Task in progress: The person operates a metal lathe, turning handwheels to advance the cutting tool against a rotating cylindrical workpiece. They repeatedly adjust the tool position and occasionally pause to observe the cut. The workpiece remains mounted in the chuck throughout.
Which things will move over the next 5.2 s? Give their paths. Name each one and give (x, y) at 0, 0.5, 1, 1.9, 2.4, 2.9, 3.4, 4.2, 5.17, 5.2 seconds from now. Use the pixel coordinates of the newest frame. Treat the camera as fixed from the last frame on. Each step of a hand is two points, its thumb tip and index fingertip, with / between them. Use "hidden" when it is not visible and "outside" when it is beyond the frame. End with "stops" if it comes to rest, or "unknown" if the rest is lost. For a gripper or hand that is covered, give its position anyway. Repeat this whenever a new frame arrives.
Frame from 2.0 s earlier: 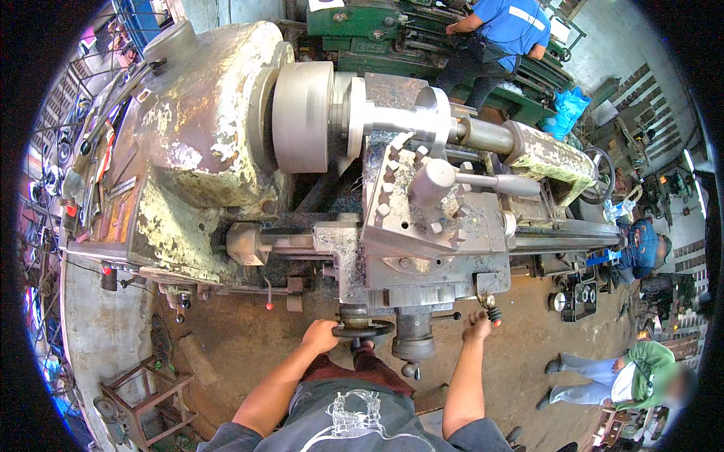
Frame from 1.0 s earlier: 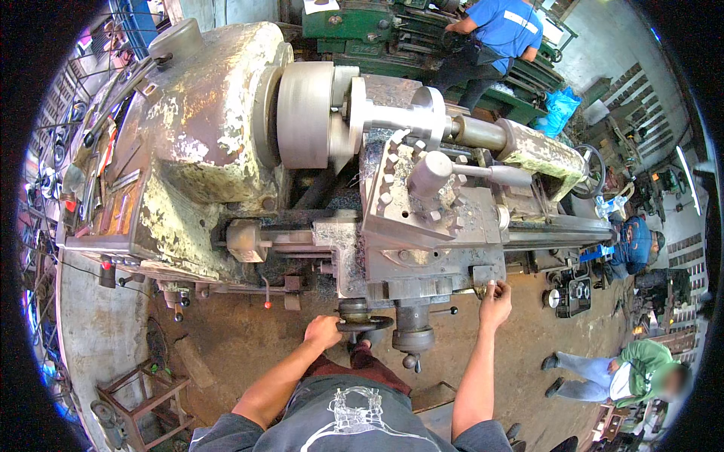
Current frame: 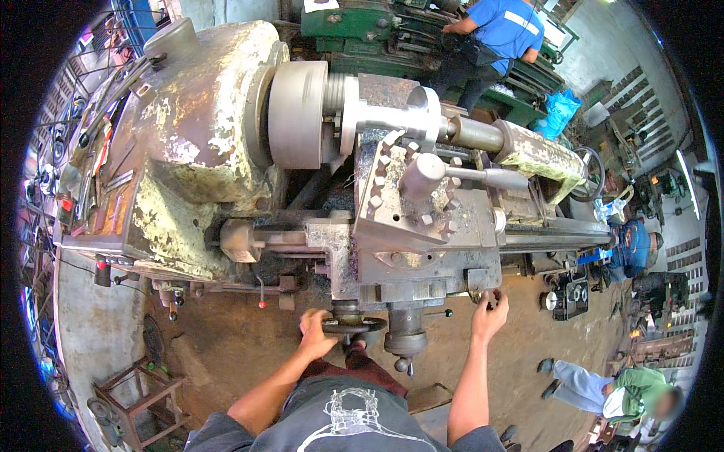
black carriage handwheel: (353, 325) (354, 328) (349, 332) (346, 343) (341, 343) (343, 341) stops
left hand: (332, 335)/(323, 309) (331, 321)/(334, 323) (316, 325)/(318, 330) (318, 331)/(321, 331) (317, 329)/(310, 330) (315, 325)/(316, 329) (317, 333)/(317, 335) stops
right hand: (487, 294)/(497, 292) (399, 348)/(425, 326) (391, 354)/(429, 325) (385, 353)/(430, 327) (384, 354)/(428, 327) (385, 354)/(427, 328) (385, 354)/(427, 328) (387, 353)/(422, 333) stops

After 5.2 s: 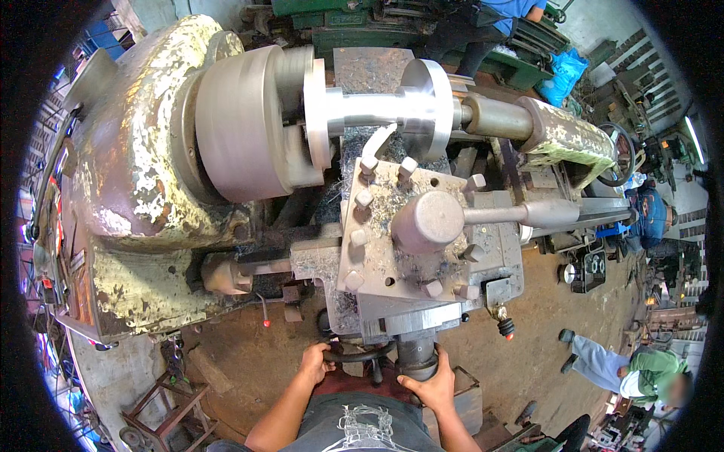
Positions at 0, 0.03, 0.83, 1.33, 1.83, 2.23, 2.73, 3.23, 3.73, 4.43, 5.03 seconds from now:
black carriage handwheel: (360, 353) (360, 353) (356, 345) (355, 344) (359, 340) (361, 340) (360, 340) (344, 343) (330, 339) hidden hidden
cross-slide dial with crank handle: (417, 366) (418, 366) (417, 366) (417, 366) (417, 366) (417, 366) (417, 366) (417, 366) (417, 366) (417, 366) (403, 369)
thin feed lever with black knob: (465, 318) (465, 318) (455, 322) (454, 321) (458, 316) (460, 316) (459, 314) (447, 315) (431, 310) (451, 307) (452, 312)
left hand: (327, 343)/(330, 346) (327, 344)/(330, 346) (329, 351)/(328, 344) (329, 354)/(326, 343) (332, 350)/(330, 342) (332, 349)/(330, 340) (332, 351)/(330, 340) (318, 349)/(321, 340) (307, 343)/(309, 330) (361, 320)/(364, 315) (380, 334)/(381, 330)
right hand: (401, 376)/(438, 346) (402, 377)/(438, 347) (463, 308)/(460, 309) (464, 307)/(458, 310) (466, 306)/(459, 308) (467, 304)/(460, 312) (467, 305)/(459, 309) (457, 306)/(457, 311) (442, 299)/(440, 305) (443, 300)/(444, 304) (402, 326)/(418, 316)

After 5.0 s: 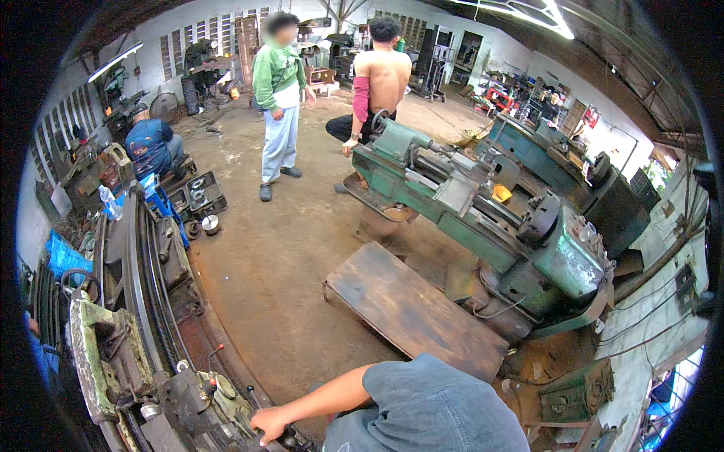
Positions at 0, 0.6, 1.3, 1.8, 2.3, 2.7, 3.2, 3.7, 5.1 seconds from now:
black carriage handwheel: hidden outside (317, 431) (317, 432) (318, 433) (317, 432) (319, 433) (317, 434) (310, 431)
red-tipped control lever: (209, 388) (209, 388) (209, 388) (209, 388) (197, 374) (200, 365) (203, 360) (204, 345) (206, 323)
cross-slide dial with crank handle: (292, 438) (282, 438) (271, 442) stops
left hand: (302, 432)/(300, 431) outside outside outside outside outside outside outside outside
right hand: (266, 446)/(257, 431) (276, 447)/(263, 429) (281, 437)/(254, 415) (281, 434)/(256, 414) (193, 380)/(191, 373) (195, 378)/(196, 369) (196, 378)/(196, 369) (195, 367)/(196, 365) (193, 358)/(197, 356)

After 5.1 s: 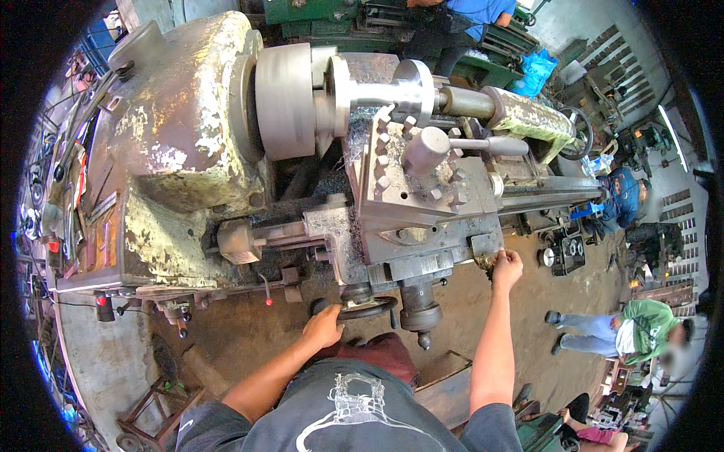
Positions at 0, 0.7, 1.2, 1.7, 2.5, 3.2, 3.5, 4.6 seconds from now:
black carriage handwheel: (366, 307) (361, 305) (350, 305) (354, 303) (363, 305) (365, 303) (359, 293) (358, 292)
red-tipped control lever: (505, 259) (498, 255) (474, 269) (477, 263) (498, 251) (497, 250) (483, 235) (484, 230)
left hand: (341, 325)/(337, 305) (344, 321)/(336, 302) (264, 377)/(253, 363) (338, 318)/(333, 297) (348, 324)/(345, 301) (342, 318)/(346, 304) (341, 312)/(343, 299) (350, 315)/(347, 297)
right hand: (501, 249)/(500, 253) (499, 247)/(499, 249) (516, 417)/(517, 423) (499, 275)/(502, 272) (497, 247)/(498, 251) (500, 247)/(501, 249) (492, 246)/(493, 246) (492, 243)/(494, 244)

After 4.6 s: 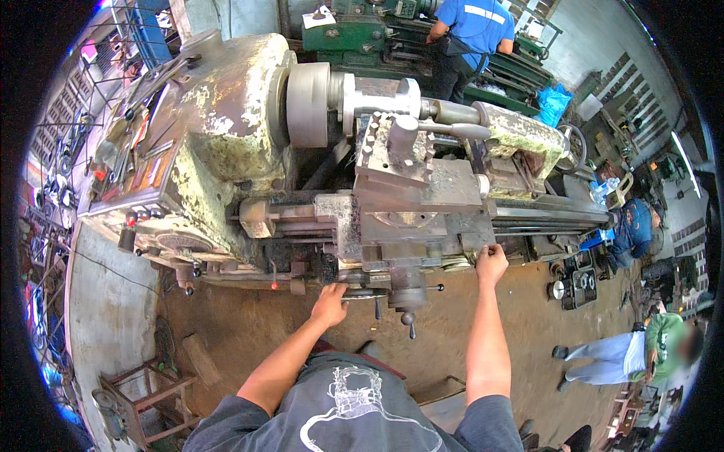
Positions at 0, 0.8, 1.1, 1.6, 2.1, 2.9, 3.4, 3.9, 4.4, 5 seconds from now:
black carriage handwheel: (360, 294) (363, 304) stops
red-tipped control lever: (490, 252) (500, 266) (499, 265) (498, 265) (498, 264) (498, 263) (498, 263) (498, 262) (498, 262) (488, 286)
right hand: (485, 246)/(488, 248) (492, 251)/(494, 254) (491, 252)/(492, 254) (491, 251)/(492, 254) (491, 251)/(493, 254) (491, 251)/(493, 255) (491, 251)/(493, 254) (491, 251)/(493, 254) (492, 252)/(493, 255) (485, 288)/(480, 289)

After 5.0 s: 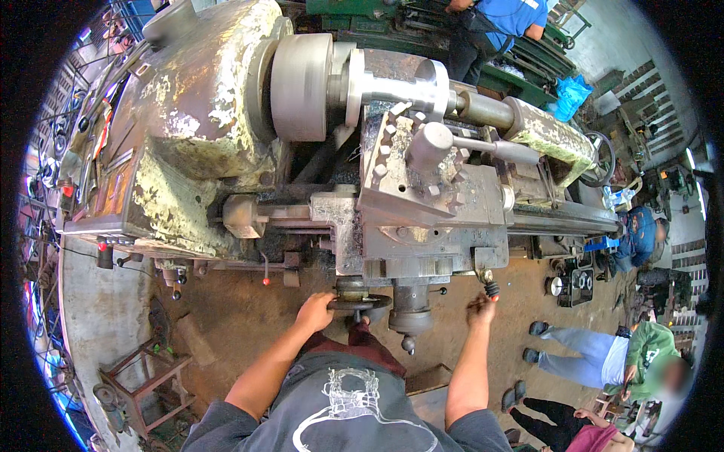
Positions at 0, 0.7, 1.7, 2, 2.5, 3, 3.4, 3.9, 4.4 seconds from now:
red-tipped control lever: (491, 289) (494, 300) (494, 300) (496, 297) (502, 279) stops
thin feed lever with black knob: (442, 290) (447, 297) (456, 299) (453, 291) stops
right hand: (488, 294)/(483, 294) (451, 290)/(441, 288) (472, 290)/(463, 290) (502, 290)/(496, 289) (498, 270)/(498, 272) stops

